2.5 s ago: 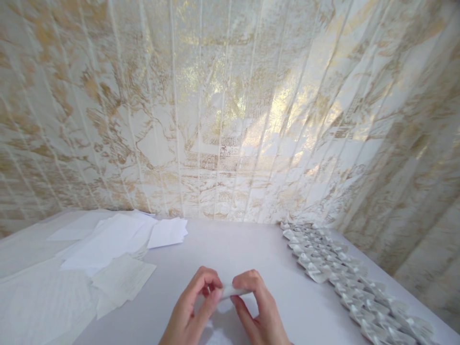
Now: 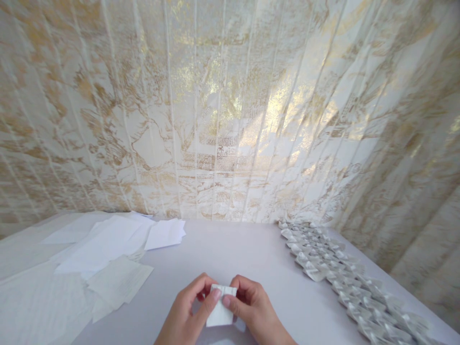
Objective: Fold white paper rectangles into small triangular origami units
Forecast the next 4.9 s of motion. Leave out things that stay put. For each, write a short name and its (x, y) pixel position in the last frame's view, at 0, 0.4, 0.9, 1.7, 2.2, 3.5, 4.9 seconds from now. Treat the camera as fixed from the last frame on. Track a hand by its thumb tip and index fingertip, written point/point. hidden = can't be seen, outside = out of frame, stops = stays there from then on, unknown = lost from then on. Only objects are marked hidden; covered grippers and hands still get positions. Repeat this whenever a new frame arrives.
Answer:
small folded white paper: (221, 306) (226, 297) (228, 288) (218, 290) (220, 295) (221, 308) (224, 313)
left hand: (221, 286)/(215, 307) (224, 292)/(217, 311) (223, 287)/(217, 315) (200, 304)/(222, 282) (208, 297)/(211, 301) (208, 296)/(214, 295) (213, 307)/(220, 297)
right hand: (223, 297)/(233, 304) (231, 285)/(236, 297) (233, 280)/(238, 294) (240, 304)/(216, 291) (230, 296)/(223, 303) (233, 292)/(228, 294) (239, 298)/(236, 303)

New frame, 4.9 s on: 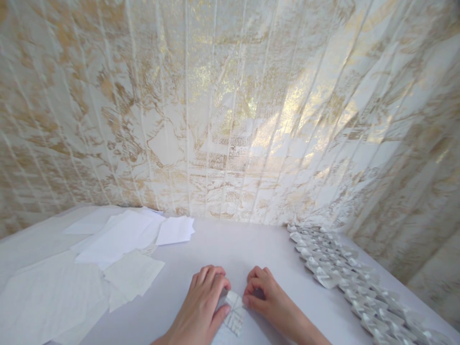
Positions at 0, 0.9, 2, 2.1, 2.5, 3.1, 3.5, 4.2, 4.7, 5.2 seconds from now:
small folded white paper: (234, 312) (234, 313) (232, 313) (232, 313) (229, 314) (231, 302) (230, 304) (231, 298) stops
left hand: (223, 306)/(230, 296) (222, 307)/(231, 295) (215, 309)/(231, 290) (215, 307)/(234, 287) (212, 316)/(229, 301) (212, 312)/(224, 301) (207, 316)/(235, 301) (221, 305)/(221, 309) (219, 295)/(220, 303) (219, 298)/(233, 295)
right hand: (248, 299)/(245, 304) (258, 301)/(244, 315) (251, 303)/(241, 322) (256, 299)/(246, 321) (245, 305)/(235, 291) (245, 303)/(240, 309) (239, 311)/(236, 311) (243, 306)/(239, 308) (240, 293)/(244, 303) (237, 296)/(242, 297)

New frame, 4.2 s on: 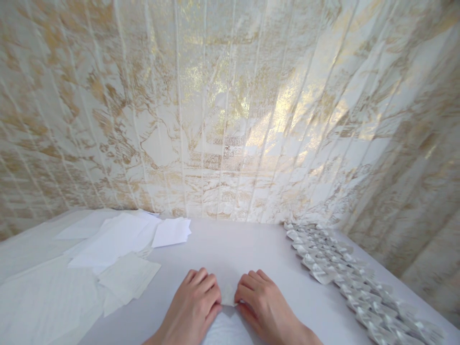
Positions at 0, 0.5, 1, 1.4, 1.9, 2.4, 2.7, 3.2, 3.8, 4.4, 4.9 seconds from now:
small folded white paper: (228, 297) (228, 295) (227, 296) (228, 296) (230, 296) (224, 289) (226, 292) (226, 293) (229, 292) (227, 284) (234, 305)
left hand: (218, 305)/(218, 309) (216, 295)/(217, 302) (216, 298)/(230, 294) (216, 299)/(229, 294) (220, 309)/(231, 294) (220, 295)/(227, 285) (225, 292)/(228, 279) (230, 295)/(224, 289) (229, 292)/(226, 288) (232, 291)/(233, 281) (244, 312)/(242, 318)
right hand: (240, 305)/(236, 307) (237, 292)/(241, 302) (234, 296)/(239, 296) (238, 299)/(237, 292) (242, 305)/(232, 293) (235, 300)/(224, 293) (227, 302)/(223, 285) (221, 316)/(223, 292) (229, 291)/(223, 287) (238, 288)/(229, 270) (233, 288)/(235, 303)

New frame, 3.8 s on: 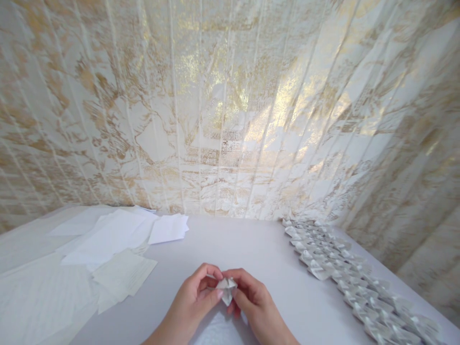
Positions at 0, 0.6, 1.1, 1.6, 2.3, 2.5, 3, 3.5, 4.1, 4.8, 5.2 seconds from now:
small folded white paper: (226, 289) (224, 281) (231, 302) (230, 306) (235, 308) (229, 288) (227, 290) (227, 298) (227, 298) (227, 294) (228, 285)
left hand: (226, 289)/(223, 285) (229, 288)/(230, 278) (241, 309)/(239, 315) (239, 309)/(236, 321) (225, 313)/(234, 304) (223, 299)/(230, 286) (225, 287)/(227, 283) (226, 288)/(226, 288) (224, 289)/(219, 291) (227, 284)/(228, 299) (225, 278)/(234, 282)
right hand: (226, 288)/(220, 284) (235, 286)/(226, 267) (230, 286)/(233, 300) (228, 289)/(235, 299) (231, 282)/(239, 297) (236, 276)/(231, 276) (226, 290)/(227, 290) (229, 287)/(230, 285) (227, 296)/(225, 281) (227, 325)/(214, 300) (226, 313)/(219, 292)

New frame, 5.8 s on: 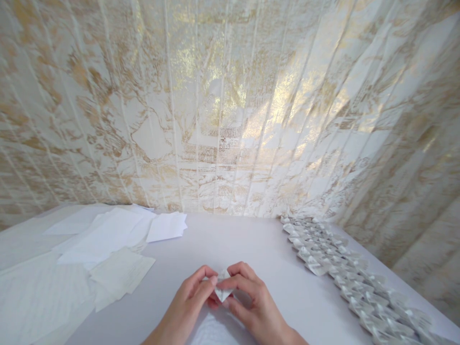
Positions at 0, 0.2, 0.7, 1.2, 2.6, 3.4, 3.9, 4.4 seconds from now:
left hand: (220, 275)/(220, 287) (223, 277)/(221, 296) (228, 287)/(227, 299) (231, 290)/(224, 299) (220, 276)/(222, 284) (225, 287)/(221, 289) (225, 286)/(222, 292) (223, 284)/(222, 292)
right hand: (224, 298)/(215, 291) (226, 293)/(220, 299) (229, 283)/(226, 283) (226, 288)/(219, 283) (228, 286)/(224, 281) (224, 291)/(226, 288) (227, 287)/(228, 283) (224, 284)/(230, 299)

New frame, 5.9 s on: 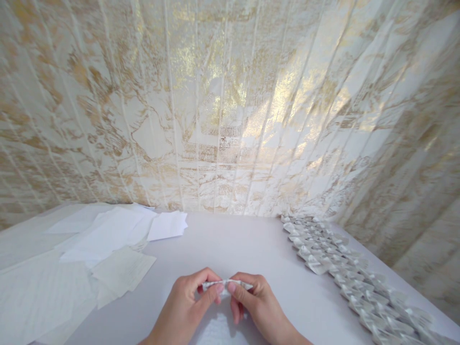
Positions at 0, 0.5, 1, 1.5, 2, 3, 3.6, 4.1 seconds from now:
small folded white paper: (226, 287) (227, 293) (228, 288) (225, 282) (232, 285) (233, 287) (230, 297) (230, 297)
left hand: (225, 280)/(221, 300) (227, 289)/(226, 306) (223, 275)/(226, 295) (215, 268)/(221, 282) (223, 292)/(228, 293) (224, 300)/(225, 310) (227, 312)/(222, 319) (221, 326)/(218, 319)
right hand: (227, 279)/(222, 307) (221, 289)/(229, 305) (233, 274)/(231, 302) (235, 268)/(234, 288) (235, 265)/(233, 281) (245, 286)/(231, 274) (243, 293)/(226, 284) (243, 293)/(227, 283)

